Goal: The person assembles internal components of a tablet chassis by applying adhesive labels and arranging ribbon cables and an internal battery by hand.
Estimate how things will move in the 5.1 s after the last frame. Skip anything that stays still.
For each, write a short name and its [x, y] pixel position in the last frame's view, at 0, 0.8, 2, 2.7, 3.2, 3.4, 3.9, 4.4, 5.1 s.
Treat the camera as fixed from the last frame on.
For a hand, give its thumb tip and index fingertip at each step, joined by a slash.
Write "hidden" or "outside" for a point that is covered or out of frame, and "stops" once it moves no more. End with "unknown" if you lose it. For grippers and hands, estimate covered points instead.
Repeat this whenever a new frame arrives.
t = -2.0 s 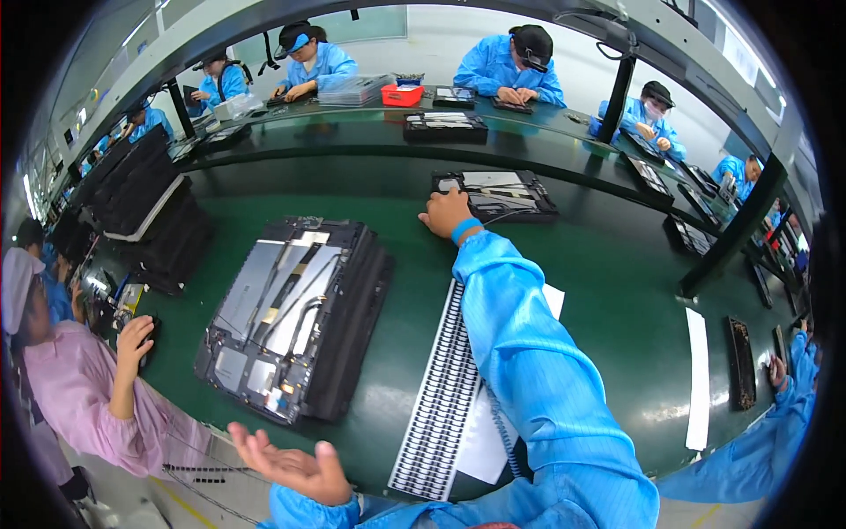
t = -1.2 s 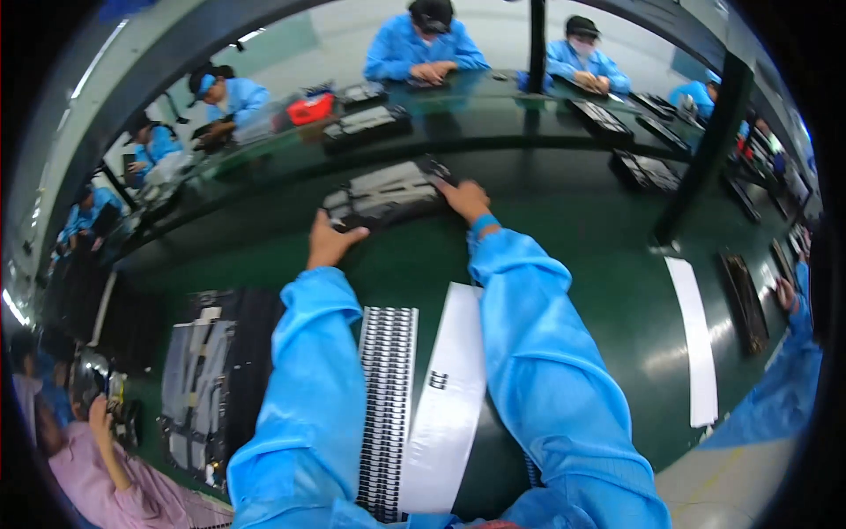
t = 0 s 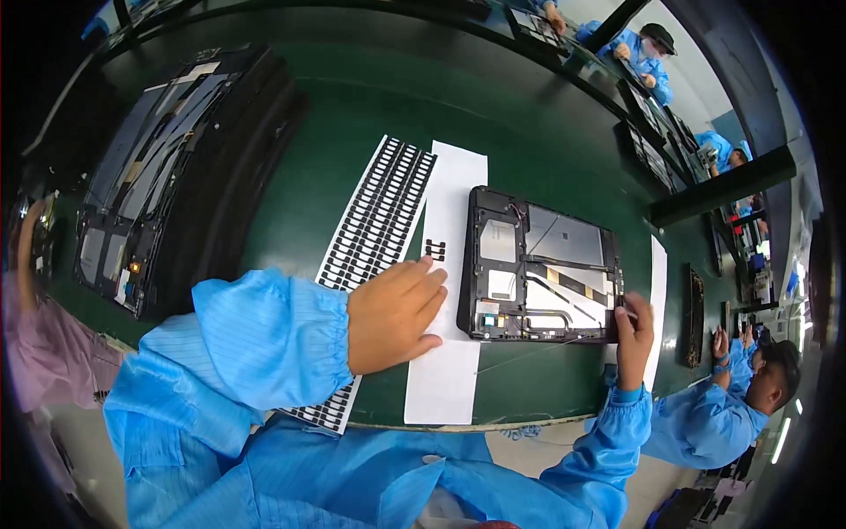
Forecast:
left hand: [428, 342]/[443, 291] [420, 342]/[444, 295] [468, 360]/[493, 349] [493, 366]/[503, 360] [492, 366]/[502, 360] [492, 369]/[504, 364] [500, 377]/[516, 357] [391, 350]/[417, 302] [375, 337]/[410, 298]
right hand: [623, 311]/[624, 297] [449, 240]/[453, 234] [545, 348]/[551, 343] [548, 357]/[557, 344] [543, 354]/[552, 340] [543, 357]/[551, 341] [549, 354]/[555, 344] [445, 260]/[448, 256] [464, 296]/[468, 285]

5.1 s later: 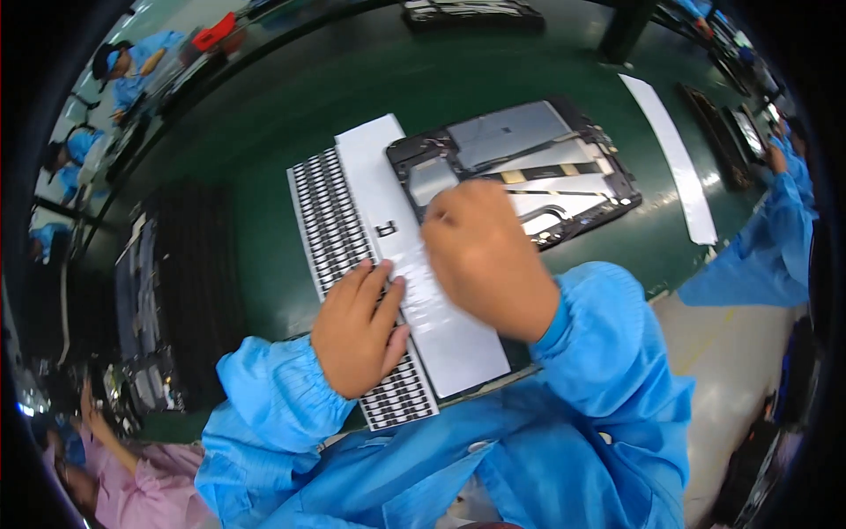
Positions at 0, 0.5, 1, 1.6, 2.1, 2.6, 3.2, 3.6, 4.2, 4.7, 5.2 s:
open black tablet chassis: [518, 175] [518, 175] [518, 175] [508, 185] [512, 185] [517, 182] [516, 185] [510, 183] [508, 171] [503, 166] [139, 282]
left hand: [394, 331]/[401, 282] [406, 330]/[408, 280] [388, 322]/[396, 277] [545, 289]/[571, 253] [554, 288]/[570, 259] [566, 274]/[581, 246] [567, 277]/[579, 252] [569, 270]/[582, 246] [534, 306]/[561, 236] [446, 267]/[410, 175] [240, 419]/[146, 405]
right hand: [441, 254]/[436, 243] [395, 235]/[401, 220] [483, 202]/[486, 192] [611, 226]/[610, 220] [609, 228]/[608, 220] [628, 225]/[630, 209] [615, 238]/[615, 220] [616, 230]/[615, 217] [608, 209]/[612, 200] [602, 157]/[601, 151] [211, 88]/[241, 74]

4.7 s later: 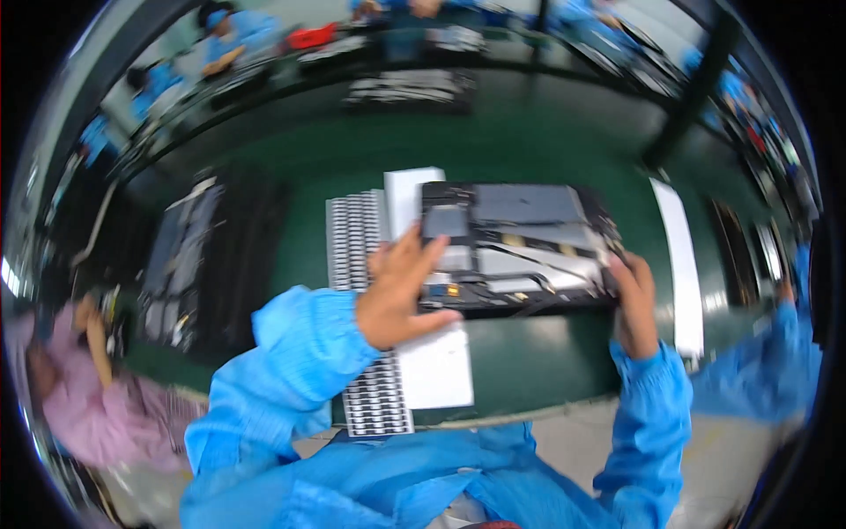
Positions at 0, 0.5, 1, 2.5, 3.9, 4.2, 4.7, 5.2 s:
open black tablet chassis: [518, 249] [196, 239] [181, 262] [170, 247] stops
open black tablet chassis: [410, 90] [410, 90] [410, 90] [410, 90] [554, 151] [547, 259] [465, 256] [465, 256]
left hand: [444, 320]/[437, 235] [235, 374]/[159, 332] [211, 356]/[154, 350] [308, 113]/[282, 115] [401, 156]/[406, 145] [413, 350]/[426, 324] [416, 377]/[430, 340] [407, 377]/[426, 341]
right hand: [610, 259]/[613, 254] [304, 117]/[328, 110] [219, 143]/[233, 155] [454, 94]/[452, 87] [667, 187]/[653, 171] [644, 276]/[636, 264] [437, 285]/[432, 269] [492, 268]/[494, 262]

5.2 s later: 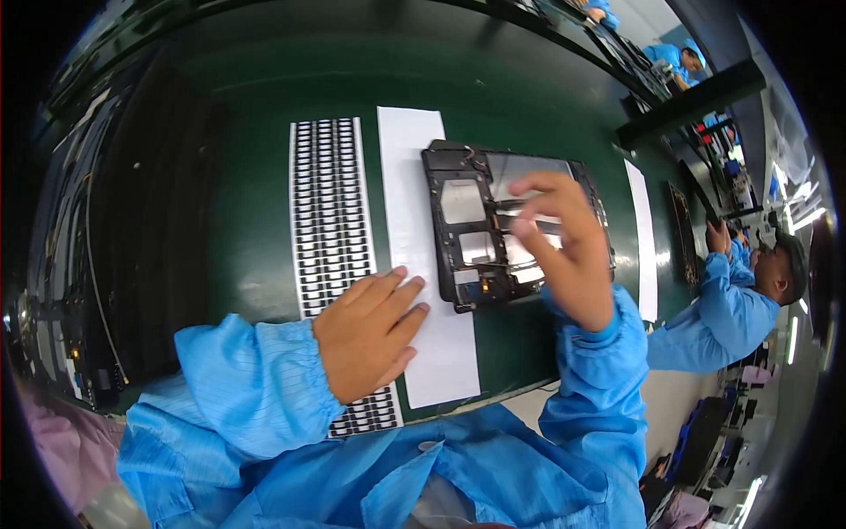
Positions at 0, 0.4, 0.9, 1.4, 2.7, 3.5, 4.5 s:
open black tablet chassis: [516, 222] [542, 223] [541, 217] [543, 220] [535, 218] stops
left hand: [399, 352]/[424, 311] [441, 340]/[465, 314] [455, 336]/[474, 318] [456, 340]/[481, 320] [495, 343]/[514, 328] [490, 340]/[497, 324] [485, 345]/[500, 322]
right hand: [516, 231]/[522, 225] [572, 278]/[571, 274] [553, 303]/[555, 298] [550, 304]/[554, 298] [550, 306]/[554, 298] [554, 309]/[557, 292] [550, 312]/[554, 300]

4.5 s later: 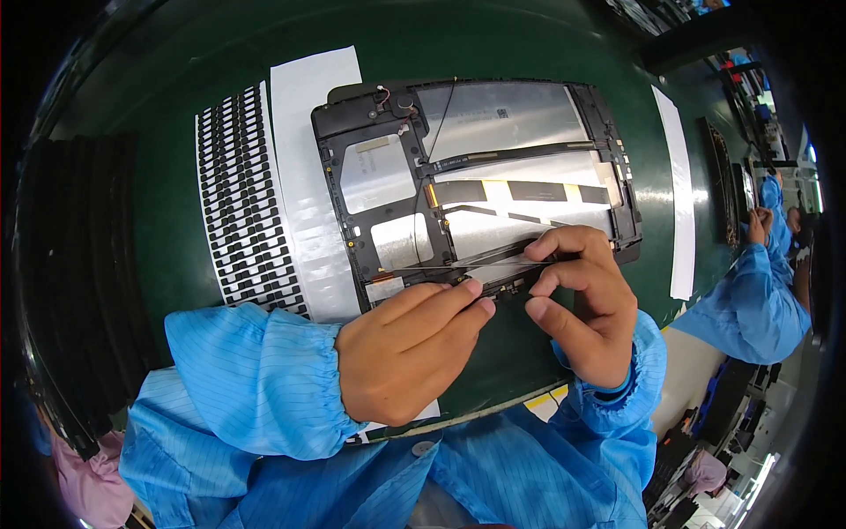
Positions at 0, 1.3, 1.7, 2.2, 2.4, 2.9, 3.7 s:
open black tablet chassis: [478, 190] [479, 192] [477, 191] [476, 190] [478, 188] [502, 187] [507, 190]
left hand: [441, 354]/[461, 326] [449, 348]/[467, 313] [449, 348]/[465, 314] [457, 338]/[476, 317] [456, 341]/[468, 312] [426, 333]/[464, 315] [437, 323]/[463, 310]
right hand: [535, 309]/[540, 295] [550, 300]/[559, 281] [533, 305]/[537, 287] [533, 304]/[534, 285] [531, 301]/[533, 287] [534, 273]/[540, 261] [516, 264]/[537, 259]

